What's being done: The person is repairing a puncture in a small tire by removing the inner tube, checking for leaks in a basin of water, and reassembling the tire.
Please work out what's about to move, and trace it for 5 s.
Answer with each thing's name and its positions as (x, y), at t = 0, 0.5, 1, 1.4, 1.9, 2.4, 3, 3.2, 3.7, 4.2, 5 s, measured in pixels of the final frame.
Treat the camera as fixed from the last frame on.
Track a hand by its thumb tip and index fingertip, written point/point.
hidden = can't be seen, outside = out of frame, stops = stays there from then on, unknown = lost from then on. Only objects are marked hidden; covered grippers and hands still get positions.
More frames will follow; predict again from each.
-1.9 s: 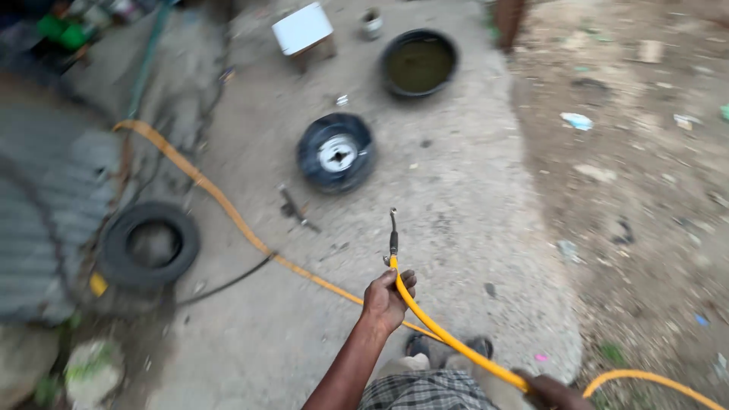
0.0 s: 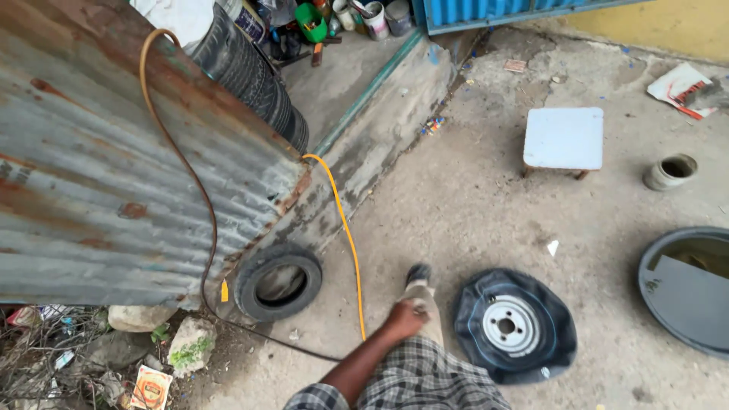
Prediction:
yellow air hose with metal inflator nozzle: hidden hidden outside outside outside (475, 354) (493, 358) (493, 359) (496, 384) (492, 375) (493, 363)
black inner tube with blue stripe: (513, 285) (513, 285) (513, 285) (513, 285) (513, 285) (513, 285) (513, 285) (513, 285) (538, 368) stops
left hand: (432, 316)/(425, 309) (433, 206)/(424, 206) (422, 207)/(416, 197) (415, 216)/(420, 213) (514, 256)/(521, 256) (487, 302)/(498, 305) (489, 306)/(497, 309) (490, 303)/(495, 305) stops

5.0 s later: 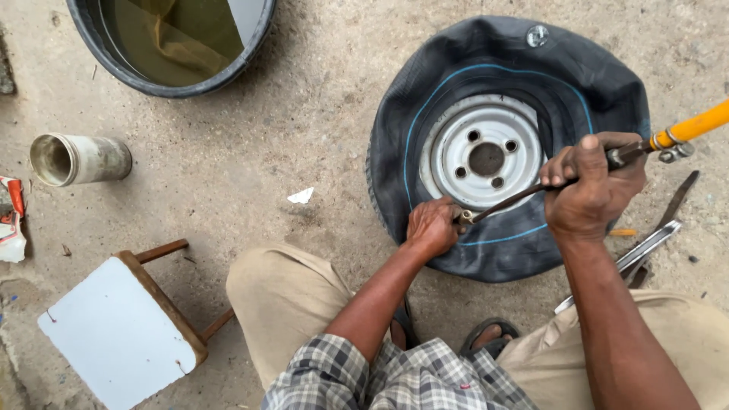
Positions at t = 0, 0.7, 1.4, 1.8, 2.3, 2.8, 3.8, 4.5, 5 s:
yellow air hose with metal inflator nozzle: (663, 140) (650, 151) (642, 143) (637, 149) (659, 150) (709, 158) (717, 137) (709, 148) (698, 147)
black inner tube with blue stripe: (496, 64) (496, 65) (497, 64) (513, 61) (512, 59) (511, 54) (505, 47) (500, 46) (506, 43)
left hand: (462, 225)/(463, 214) (463, 228)/(458, 218) (462, 227)/(459, 217) (461, 226)/(460, 218) (460, 227)/(459, 220) (462, 235)/(460, 228) (464, 239)/(459, 229) (463, 242)/(459, 230) (457, 239)/(466, 223)
right hand: (593, 135)/(591, 149) (545, 146)/(583, 146) (540, 145)/(575, 143) (538, 148)/(573, 145) (550, 147)/(586, 144) (583, 157)/(621, 156) (579, 144)/(622, 138) (577, 151)/(622, 143) (570, 155)/(613, 147)

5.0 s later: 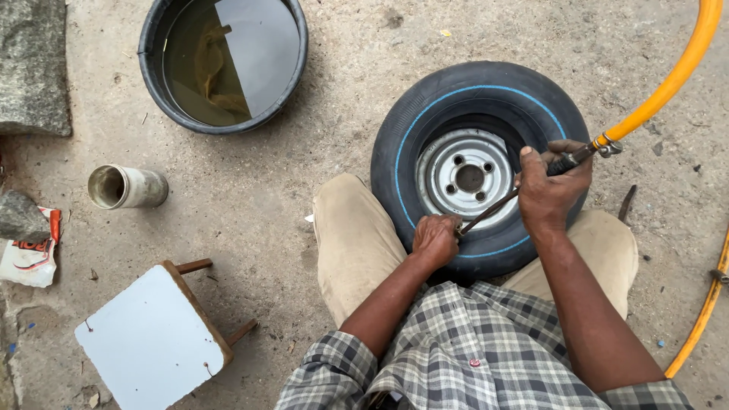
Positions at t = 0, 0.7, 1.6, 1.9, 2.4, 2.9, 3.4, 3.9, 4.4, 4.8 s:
yellow air hose with metal inflator nozzle: (604, 140) (600, 134) (591, 129) (599, 133) (596, 130) (601, 131) (603, 130) (600, 128) (600, 132) (593, 118)
black inner tube with blue stripe: (478, 90) (475, 88) (476, 85) (477, 82) (477, 80) (477, 80) (483, 79) stops
right hand: (526, 153)/(553, 145) (523, 147)/(550, 141) (518, 144)/(544, 138) (522, 148)/(548, 142) (520, 146)/(547, 139) (524, 146)/(549, 141) (526, 144)/(552, 136) (524, 143)/(550, 136) (524, 145)/(549, 141) (517, 138)/(543, 130)

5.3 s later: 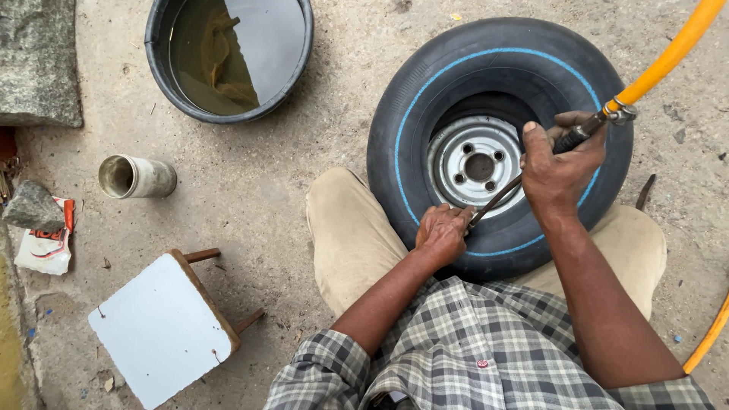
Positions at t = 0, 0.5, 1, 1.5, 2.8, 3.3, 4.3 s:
yellow air hose with metal inflator nozzle: (614, 106) (614, 108) (614, 108) (618, 106) outside (669, 253) (654, 259)
black inner tube with blue stripe: (497, 56) (497, 56) (497, 54) (499, 52) (511, 57) (534, 53) outside
left hand: (456, 232)/(472, 209) (458, 232)/(472, 209) (458, 232)/(472, 208) (458, 232)/(471, 209) (463, 225)/(468, 213) (491, 207)/(493, 192) (363, 111)/(365, 101)
right hand: (530, 126)/(559, 118) (531, 127)/(559, 121) (531, 128)/(560, 121) (530, 127)/(560, 120) outside (652, 265)/(672, 274) (683, 212)/(674, 174)

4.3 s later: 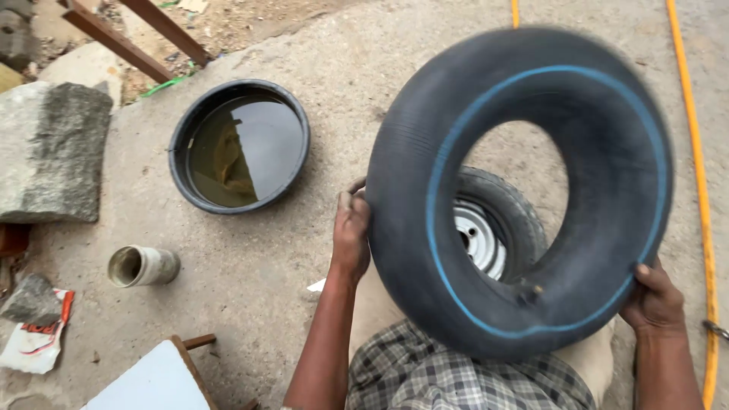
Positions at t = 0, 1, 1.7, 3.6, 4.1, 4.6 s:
black inner tube with blue stripe: (524, 80) (523, 241) (526, 235) hidden hidden hidden
left hand: (359, 195)/(360, 187) (449, 366)/(422, 255) (498, 355)/(447, 252) unknown
right hand: (635, 266)/(622, 235) (636, 234)/(574, 208) (565, 277)/(521, 236) (606, 399)/(609, 395) outside outside

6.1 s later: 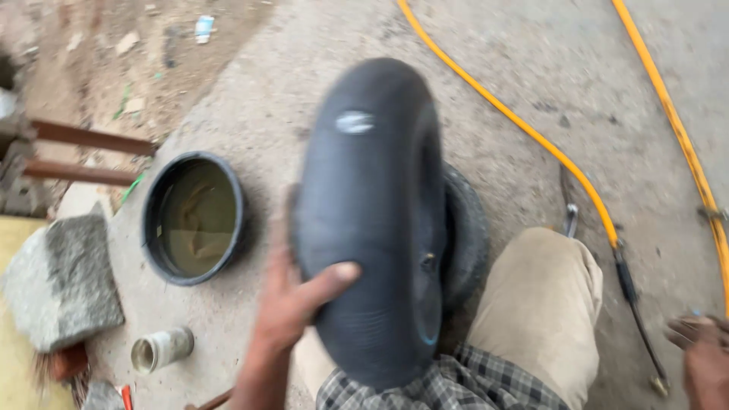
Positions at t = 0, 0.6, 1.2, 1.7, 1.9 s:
black inner tube with blue stripe: (367, 222) (343, 249) (341, 247) (341, 255) (340, 257)
small thin wooden stick: hidden (383, 275) (366, 283) (367, 294) (370, 294)
left hand: (349, 269)/(291, 189) (335, 274)/(300, 198) (317, 264)/(302, 198) (285, 252)/(305, 201) (285, 253)/(306, 202)
right hand: (689, 306)/(685, 304) (395, 277)/(396, 261) (375, 279)/(373, 273) (378, 296)/(371, 288) (377, 295)/(375, 289)

